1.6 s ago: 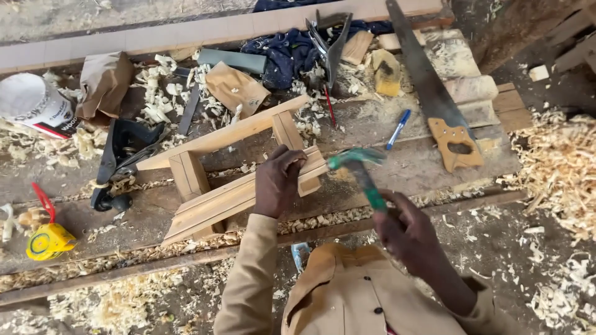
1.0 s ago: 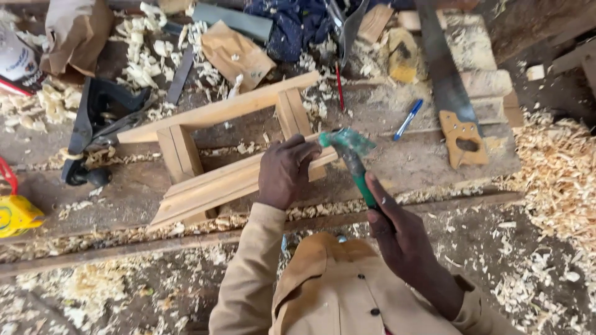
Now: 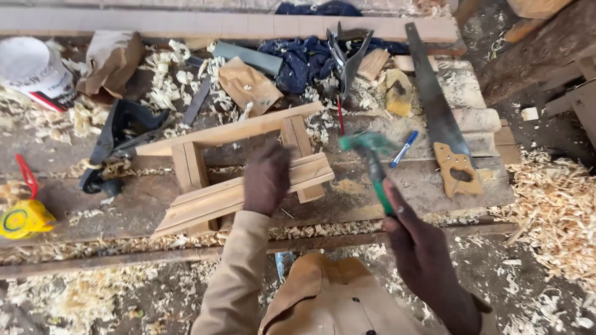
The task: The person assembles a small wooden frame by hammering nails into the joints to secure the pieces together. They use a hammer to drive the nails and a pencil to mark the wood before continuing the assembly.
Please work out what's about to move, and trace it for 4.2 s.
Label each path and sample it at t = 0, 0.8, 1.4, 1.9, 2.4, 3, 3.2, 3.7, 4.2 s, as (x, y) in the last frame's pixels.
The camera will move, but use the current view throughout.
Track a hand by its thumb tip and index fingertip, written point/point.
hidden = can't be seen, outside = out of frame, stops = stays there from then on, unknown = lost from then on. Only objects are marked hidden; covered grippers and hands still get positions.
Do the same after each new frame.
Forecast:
green claw hammer: (378, 179) (379, 177) (361, 199) (347, 187) (369, 198) (337, 212) (328, 218) (276, 206) (273, 218)
small wooden frame: (237, 172) (228, 179) (223, 182) (222, 181) (205, 224) (205, 224) (205, 224) (205, 224) (237, 183)
left hand: (286, 152)/(298, 151) (278, 157)/(273, 170) (276, 157)/(269, 174) (271, 155)/(267, 161) (238, 173)/(248, 161) (302, 249)/(311, 233) (297, 255)/(299, 255) (217, 233)/(215, 236) (216, 214)/(222, 201)
right hand: (390, 227)/(391, 187) (391, 225)/(392, 184) (365, 241)/(367, 258) (358, 216)/(355, 185) (375, 229)/(377, 197) (319, 248)/(323, 254) (309, 252)/(312, 255) (268, 252)/(265, 234) (288, 259)/(280, 214)

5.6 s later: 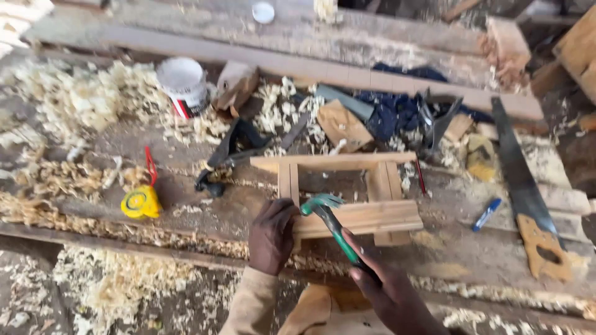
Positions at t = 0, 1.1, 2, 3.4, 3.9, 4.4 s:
green claw hammer: (339, 234) (350, 228) (333, 228) (351, 216) (389, 215) (391, 243)
small wooden frame: (337, 197) (333, 201) (332, 193) (325, 189) (316, 192) (313, 194)
left hand: (292, 211)/(299, 213) (290, 200)/(292, 204) (292, 208)/(299, 211) (265, 202)/(279, 200) (265, 203)/(280, 204) (262, 203)/(279, 205)
right hand: (354, 272)/(343, 231) (361, 260)/(357, 221) (349, 263)/(340, 224) (361, 251)/(359, 213) (381, 250)/(381, 234) (357, 234)/(359, 201)

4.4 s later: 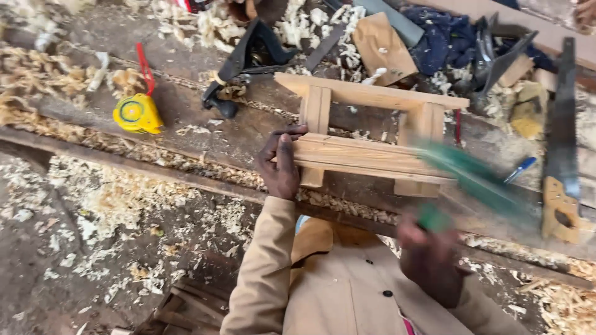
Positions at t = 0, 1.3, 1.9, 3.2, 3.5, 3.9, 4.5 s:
green claw hammer: (442, 205) (369, 153) (401, 138) (475, 180) (475, 173) (476, 161) (472, 178)
small wooden frame: (368, 133) (381, 128) (370, 132) (373, 137) (377, 138) (400, 124) (383, 112)
left hand: (283, 135)/(302, 140) (292, 125)/(283, 140) (263, 140)/(299, 143) (359, 157)/(370, 146) (370, 155)/(379, 147) (415, 168)/(410, 142) (401, 163)/(408, 160)
right hand: (399, 187)/(410, 148) (429, 209)/(434, 185) (404, 186)/(407, 147) (477, 189)/(481, 187) (440, 129)/(442, 138) (489, 132)/(483, 144) (472, 185)/(480, 180)

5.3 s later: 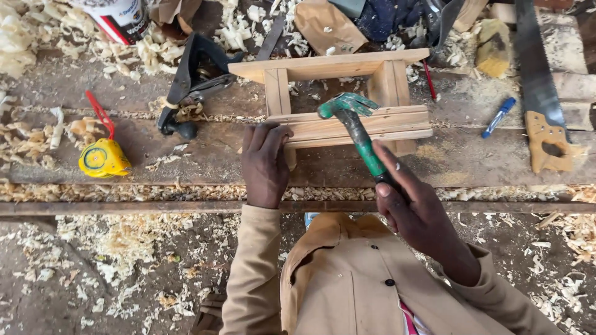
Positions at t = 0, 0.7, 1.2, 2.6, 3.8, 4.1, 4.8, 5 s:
green claw hammer: (367, 151) (328, 157) (347, 150) (475, 158) (337, 131) (350, 147) (464, 129) (489, 137)
small wooden frame: (335, 104) (329, 109) (332, 109) (327, 112) (328, 102) (330, 104) (321, 108) (326, 115)
left hand: (284, 134)/(291, 137) (280, 137)/(290, 138) (251, 117)/(251, 109) (242, 117)/(249, 129) (240, 112)/(251, 129) (244, 111)/(256, 130) (347, 125)/(343, 105) (348, 143)/(348, 115)
right hand: (384, 187)/(375, 147) (351, 192)/(332, 156) (370, 196)/(364, 147) (476, 191)/(494, 116) (372, 165)/(353, 128) (362, 189)/(362, 176) (459, 143)/(471, 136) (467, 149)/(455, 151)

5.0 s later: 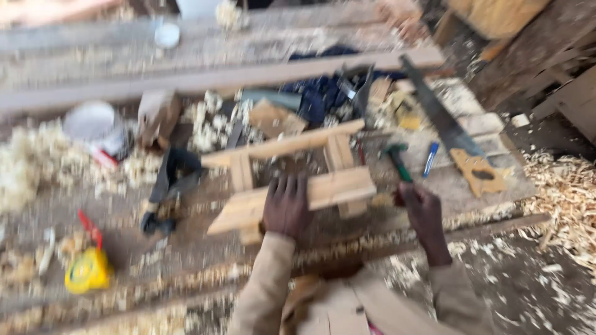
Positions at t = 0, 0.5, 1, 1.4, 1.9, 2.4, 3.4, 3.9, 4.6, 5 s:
green claw hammer: (401, 170) (401, 170) (401, 170) (401, 170) (401, 170) (401, 170) (414, 174) (297, 205) (371, 242) (413, 207)
small wooden frame: (289, 181) (310, 181) (270, 194) (277, 181) (278, 182) (274, 201) (290, 185) (294, 186) (323, 178) (314, 185)
left hand: (310, 200)/(304, 178) (326, 224)/(310, 195) (232, 160)/(245, 166) (290, 154)/(263, 139) (298, 162)/(291, 137) (222, 192)/(210, 224) (208, 174)/(211, 175) (213, 178)/(222, 177) (228, 173)/(249, 176) (235, 207)/(231, 169)
right hand: (401, 186)/(396, 189) (364, 197)/(375, 149) (330, 254)/(330, 194) (326, 256)/(318, 233) (350, 205)/(352, 198) (302, 167)/(299, 148) (410, 205)/(411, 211) (324, 241)/(333, 252) (373, 273)/(379, 278) (403, 233)/(414, 234)

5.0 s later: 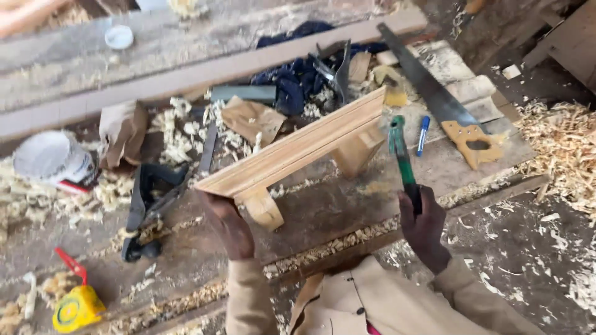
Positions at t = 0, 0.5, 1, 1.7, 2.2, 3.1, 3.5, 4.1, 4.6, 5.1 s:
green claw hammer: (405, 167) (395, 146) (395, 146) (395, 146) (395, 146) (395, 146) (395, 146) (400, 149) (404, 151) (427, 126)
small wooden frame: (298, 163) (288, 155) (287, 149) (282, 181) (276, 181) (286, 192) (292, 177) (294, 183) (270, 172) (276, 174)
left hand: (216, 201)/(208, 161) (269, 194)/(239, 183) (273, 201)/(237, 183) (246, 191)/(240, 184) (254, 192)/(217, 187) (254, 219)/(211, 200) (201, 234)/(195, 212) (317, 192)/(300, 152) (303, 165)/(277, 136) (293, 167)/(269, 151)
right hand: (398, 196)/(410, 194) (339, 150)/(353, 120) (340, 154)/(349, 129) (327, 160)/(349, 160) (308, 153)/(327, 137) (324, 174)/(328, 158) (400, 150)/(369, 125) (387, 132)/(385, 123) (403, 185)/(421, 171) (423, 167)/(418, 170)

